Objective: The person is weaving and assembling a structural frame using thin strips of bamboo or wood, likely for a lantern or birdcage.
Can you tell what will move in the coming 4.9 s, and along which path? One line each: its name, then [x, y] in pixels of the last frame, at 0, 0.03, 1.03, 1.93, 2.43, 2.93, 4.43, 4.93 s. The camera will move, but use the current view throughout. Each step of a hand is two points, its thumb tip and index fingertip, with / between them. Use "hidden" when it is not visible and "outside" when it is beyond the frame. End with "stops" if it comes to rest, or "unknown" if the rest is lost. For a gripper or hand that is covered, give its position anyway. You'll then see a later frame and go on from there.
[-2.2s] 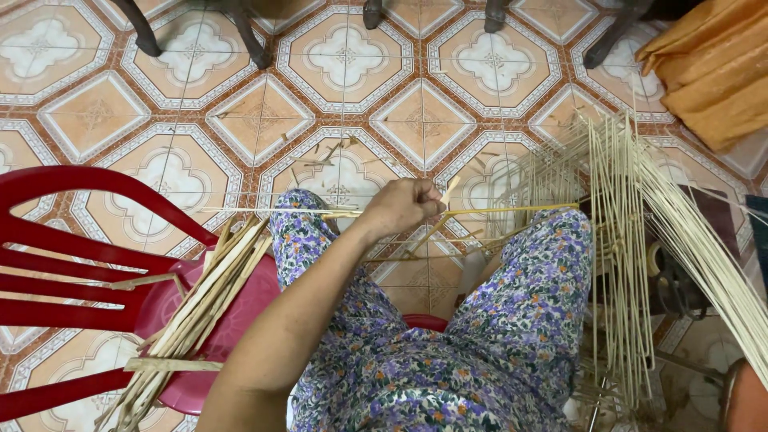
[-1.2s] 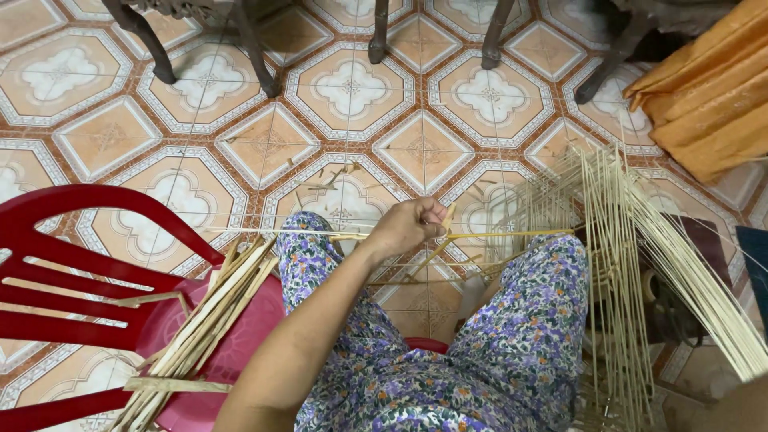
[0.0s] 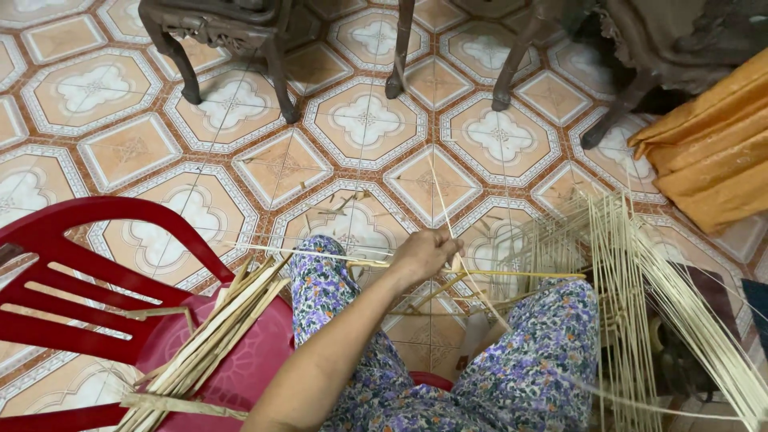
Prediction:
thin pale bamboo strip: [612, 397] [618, 410] [461, 368] [496, 412] [549, 241] hidden [543, 259] [538, 265]
left hand: [461, 242]/[455, 259] [460, 242]/[456, 258] [461, 254]/[459, 258] [449, 247]/[450, 260] [454, 248]/[455, 259] [458, 276]/[459, 271] [456, 270]/[457, 261] [458, 269]/[449, 259]
right hand: [749, 332]/[722, 323] [720, 323]/[692, 317] [459, 260]/[459, 271] [498, 405]/[500, 406] [616, 375]/[609, 372] unknown

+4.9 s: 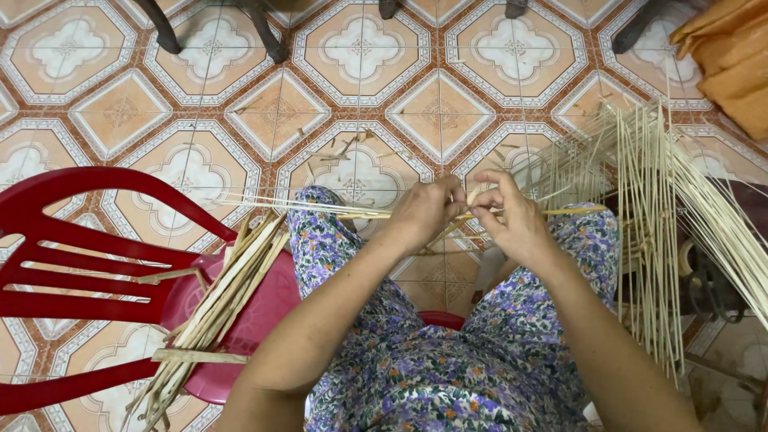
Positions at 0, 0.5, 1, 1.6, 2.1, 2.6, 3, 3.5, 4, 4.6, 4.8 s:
thin pale bamboo strip: [554, 193] [542, 187] [543, 190] [536, 181] [544, 177] [557, 185] [560, 185] [548, 173] stops
left hand: [464, 207]/[455, 198] [454, 220]/[450, 219] [462, 219]/[454, 213] [454, 222]/[451, 223] [458, 223]/[465, 209] [461, 215]/[458, 202] [435, 208]/[445, 205] [449, 215]/[457, 209] [455, 210]/[451, 202] [449, 205]/[456, 204] [452, 214]/[463, 205]
right hand: [475, 210]/[480, 182] [478, 235]/[479, 223] [465, 226]/[462, 209] [453, 244]/[476, 218] [483, 211]/[487, 208] [474, 195]/[477, 193] [472, 194]/[475, 189] [467, 227]/[473, 223] [458, 227]/[464, 224] [462, 229]/[469, 226] [464, 226]/[470, 224]

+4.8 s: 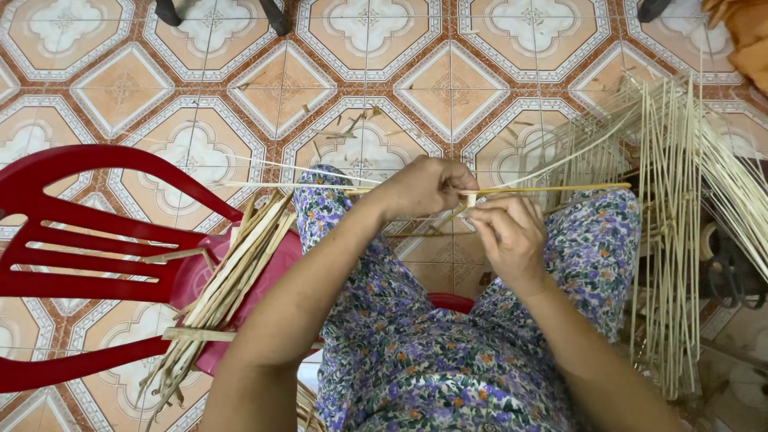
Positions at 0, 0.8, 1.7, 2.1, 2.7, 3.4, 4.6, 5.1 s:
wide flat dried fiber strip: hidden hidden [238, 256] [161, 247] outside [469, 213] [720, 196] [550, 201]
left hand: [460, 202]/[471, 192] [439, 175]/[431, 160] [259, 257]/[253, 256] [165, 236]/[176, 235] outside [486, 204]/[481, 193] [471, 199]/[473, 195] [457, 197]/[467, 187]
right hand: [472, 215]/[479, 213] [481, 173]/[482, 167] [478, 172]/[479, 168] [476, 175]/[478, 169] [480, 172]/[480, 166] [490, 187]/[483, 175] unknown

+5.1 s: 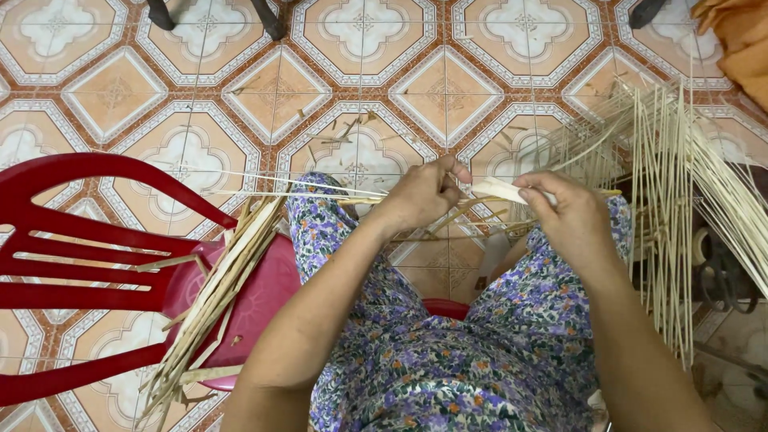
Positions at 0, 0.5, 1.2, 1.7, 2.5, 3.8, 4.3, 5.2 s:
thin pale bamboo strip: [559, 163] [559, 166] [558, 167] [559, 165] [561, 161] [581, 154] [553, 168] [556, 164]
wide flat dried fiber strip: [546, 198] [530, 207] [577, 227] [577, 228] [566, 215] [597, 183] [467, 227] [497, 294]
left hand: [454, 195]/[463, 185] [462, 200]/[467, 191] [466, 200]/[463, 195] [469, 200]/[466, 197] [468, 203]/[461, 195] [460, 201]/[465, 187] [464, 210]/[472, 195] [473, 206]/[471, 198]
right hand: [525, 192]/[520, 182] [519, 201]/[510, 192] [478, 210]/[481, 194] [485, 212]/[486, 196] [483, 190]/[484, 182] [497, 148]/[491, 138] [468, 235]/[467, 222] [483, 263]/[479, 263]

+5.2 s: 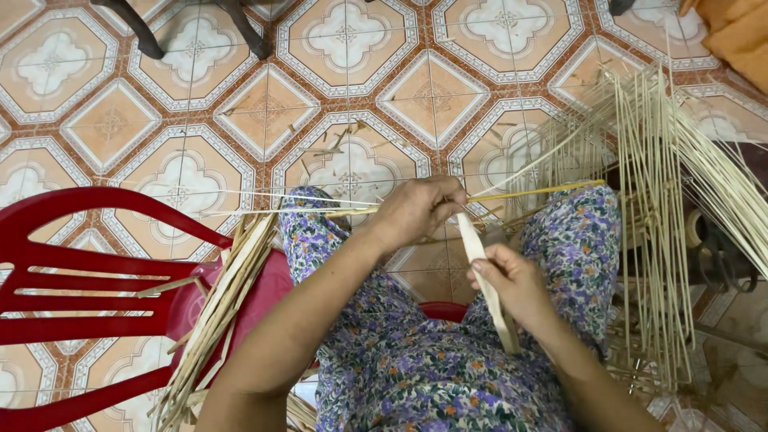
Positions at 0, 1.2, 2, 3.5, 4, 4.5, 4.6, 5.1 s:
thin pale bamboo strip: [538, 161] [541, 168] [548, 175] [564, 182] [565, 178] [550, 138] [526, 128] [398, 77]
wide flat dried fiber strip: [492, 294] [498, 88] [500, 230] [496, 162] [495, 234] [515, 256] [520, 256] [548, 250]
left hand: [459, 208]/[457, 201] [472, 195]/[463, 197] [466, 213]/[471, 201] [484, 191]/[465, 209] [482, 186]/[469, 197] [494, 188]/[487, 189] [482, 181]/[477, 185] [461, 180]/[463, 179]
right hand: [477, 264]/[473, 264] [546, 191]/[528, 197] [502, 228]/[493, 237] [501, 223]/[501, 206] [496, 220]/[485, 226] [502, 228]/[495, 242] [505, 228]/[498, 244] [541, 224]/[513, 221]

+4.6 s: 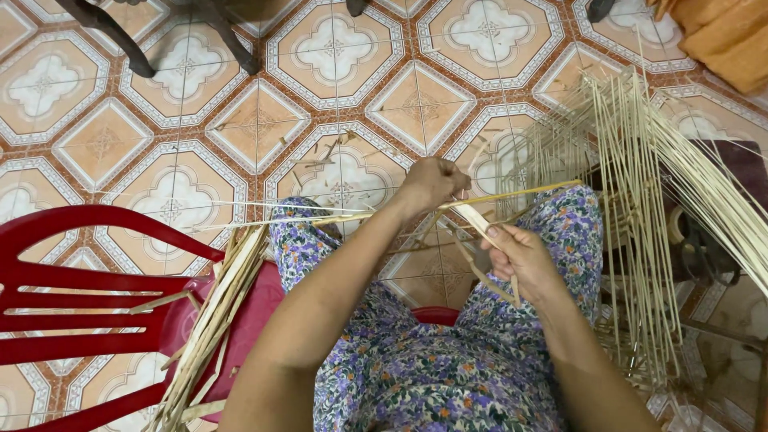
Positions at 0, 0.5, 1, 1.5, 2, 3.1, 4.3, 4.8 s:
long wrapped bamboo frame stick: [446, 205] [445, 199] [445, 194] [446, 190] [449, 190] [450, 186] [446, 196] [448, 196]
thin pale bamboo strip: [507, 133] [382, 86] [372, 96] [362, 106] [351, 117] hidden hidden hidden
wide flat dried fiber strip: [506, 257] [532, 250] [561, 205] [567, 213] [574, 154] [590, 107] [518, 233] [594, 139]
left hand: [468, 184]/[463, 189] [447, 184]/[449, 183] [446, 188]/[438, 189] [446, 179]/[451, 181] [450, 188]/[456, 188] [474, 181]/[471, 180] [454, 201]/[465, 189] [484, 201]/[474, 194]
right hand: [491, 230]/[484, 246] [524, 225]/[498, 223] [570, 191]/[523, 183] [575, 198]/[529, 191] [592, 145]/[538, 148] [644, 107]/[574, 119] [506, 224]/[496, 238] [647, 136]/[577, 153]

